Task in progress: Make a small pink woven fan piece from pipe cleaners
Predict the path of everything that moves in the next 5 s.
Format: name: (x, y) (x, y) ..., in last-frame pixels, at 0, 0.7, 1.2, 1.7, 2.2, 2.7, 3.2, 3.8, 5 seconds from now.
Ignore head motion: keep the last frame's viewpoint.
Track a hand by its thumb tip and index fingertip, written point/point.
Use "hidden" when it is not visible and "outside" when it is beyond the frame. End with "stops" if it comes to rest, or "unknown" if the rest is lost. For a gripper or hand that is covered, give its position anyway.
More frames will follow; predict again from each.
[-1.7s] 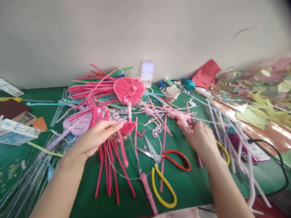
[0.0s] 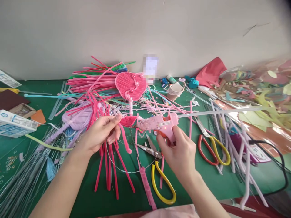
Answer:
pink hot glue gun: (162, 125) (161, 125) (162, 125) (162, 126) (162, 125) (162, 124) (163, 125) (164, 128) (189, 124)
left hand: (127, 115)/(118, 137) (129, 116)/(118, 136) (128, 117)/(117, 137) (128, 118)/(117, 138) (128, 118)/(117, 137) (128, 117)/(117, 136) (128, 117)/(117, 135) (128, 116)/(118, 133) (127, 121)/(123, 133)
right hand: (162, 133)/(171, 143) (161, 134)/(170, 143) (161, 133)/(172, 144) (162, 134)/(173, 144) (161, 133)/(174, 145) (161, 134)/(172, 144) (162, 134)/(172, 144) (165, 135)/(177, 148) (138, 144)/(125, 139)

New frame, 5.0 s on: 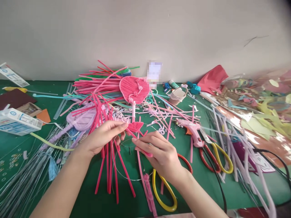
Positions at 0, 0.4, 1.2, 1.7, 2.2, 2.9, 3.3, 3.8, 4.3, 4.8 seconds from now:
wire hoop fan with pink weaving and handle: (135, 128) (137, 128) (139, 126) (140, 126) (140, 125) (141, 125) (140, 125) (140, 126) (140, 125) (140, 127)
left hand: (131, 124)/(126, 136) (135, 127)/(128, 138) (140, 128)/(134, 132) (143, 128)/(137, 130) (145, 129)/(141, 130) (145, 127)/(141, 131) (144, 130)/(140, 129) (145, 132)/(143, 130) (145, 131)/(141, 127) (144, 132)/(143, 130)
right hand: (141, 147)/(129, 141) (144, 142)/(139, 140) (145, 138)/(142, 137) (148, 135)/(144, 133) (148, 134)/(144, 132) (149, 132)/(147, 132) (149, 132)/(147, 132) (148, 132)/(148, 131) (149, 130)/(148, 132) (148, 123)/(153, 125)

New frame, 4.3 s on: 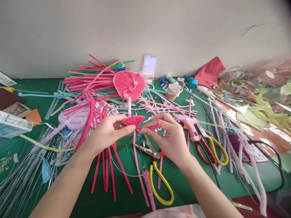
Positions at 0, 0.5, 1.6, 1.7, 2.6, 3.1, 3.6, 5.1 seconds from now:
wire hoop fan with pink weaving and handle: (135, 122) (134, 124) (134, 131) (134, 131) (134, 127) (137, 125) (138, 124) (135, 123)
left hand: (139, 128)/(136, 124) (138, 129)/(138, 127) (135, 137)/(139, 133) (136, 137)/(139, 133) (137, 131)/(131, 125) (134, 130)/(129, 130) (134, 131)/(128, 132) (128, 119)/(128, 129)
right hand: (143, 127)/(143, 129) (142, 120)/(148, 121) (144, 129)/(144, 133) (145, 130)/(143, 134) (135, 129)/(140, 125) (142, 132)/(141, 126) (137, 130)/(138, 135) (138, 138)/(139, 135)

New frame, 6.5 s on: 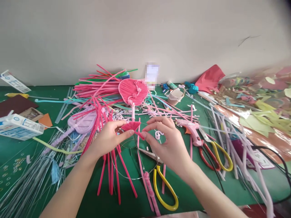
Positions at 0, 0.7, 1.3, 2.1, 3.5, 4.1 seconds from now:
wire hoop fan with pink weaving and handle: (132, 127) (131, 126) (106, 110) (96, 150) (108, 142) (111, 141)
scissors with red and yellow handles: (160, 166) (160, 166) (163, 163) (170, 185) (139, 175) (139, 172)
left hand: (136, 131)/(131, 123) (135, 129)/(130, 122) (110, 112)/(105, 113) (105, 151)/(106, 150) (113, 147)/(116, 135) (117, 147)/(119, 135)
right hand: (143, 132)/(143, 132) (128, 155)/(122, 152) (166, 176)/(166, 154) (157, 208)/(156, 180) (131, 184)/(135, 161) (132, 178)/(139, 162)

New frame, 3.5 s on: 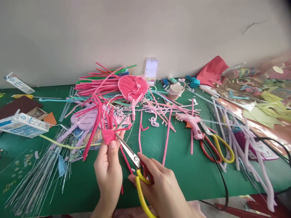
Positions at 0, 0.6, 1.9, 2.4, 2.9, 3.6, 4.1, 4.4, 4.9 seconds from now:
wire hoop fan with pink weaving and handle: (109, 136) (111, 135) (113, 136) (82, 136) (104, 134) (130, 121) (128, 118) (77, 93) (106, 139)
scissors with red and yellow handles: (139, 167) (140, 164) (155, 159) (174, 152) (241, 146) (161, 164) (157, 163) (161, 171) (139, 165)
left hand: (113, 140)/(116, 130) (117, 140)/(119, 129) (120, 137)/(120, 132) (92, 131)/(94, 133) (109, 144)/(106, 146) (132, 123)/(135, 125) (129, 119)/(132, 121) (79, 96)/(83, 100) (112, 139)/(113, 135)
right hand: (131, 174)/(136, 155) (132, 169)/(139, 155) (141, 172)/(150, 153) (159, 155)/(167, 142) (220, 145)/(211, 131) (151, 167)/(156, 154) (145, 166)/(151, 156) (141, 173)/(145, 154) (127, 168)/(135, 167)

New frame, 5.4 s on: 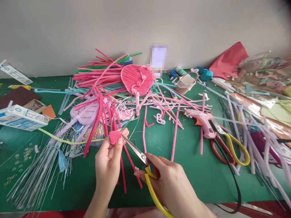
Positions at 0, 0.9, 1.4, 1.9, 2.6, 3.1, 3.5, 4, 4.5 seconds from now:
wire hoop fan with pink weaving and handle: (115, 137) (116, 138) (116, 139) (119, 140) (121, 138) (117, 137) (114, 135) (88, 131) (109, 118)
scissors with red and yellow handles: (147, 165) (149, 163) (149, 163) (153, 159) (154, 159) (146, 157) (143, 153) (159, 149) hidden
left hand: (122, 136)/(123, 131) (123, 138)/(125, 132) (123, 139)/(126, 131) (126, 142)/(128, 132) (127, 141)/(129, 132) (126, 142)/(128, 134) (120, 138)/(126, 131) (92, 132)/(99, 132) (109, 119)/(110, 129)
right hand: (136, 169)/(143, 159) (138, 167)/(146, 156) (141, 163)/(147, 160) (162, 159)/(158, 159) (145, 160)/(156, 160) (131, 161)/(146, 155) (135, 153)/(144, 152) (146, 147)/(155, 141) unknown

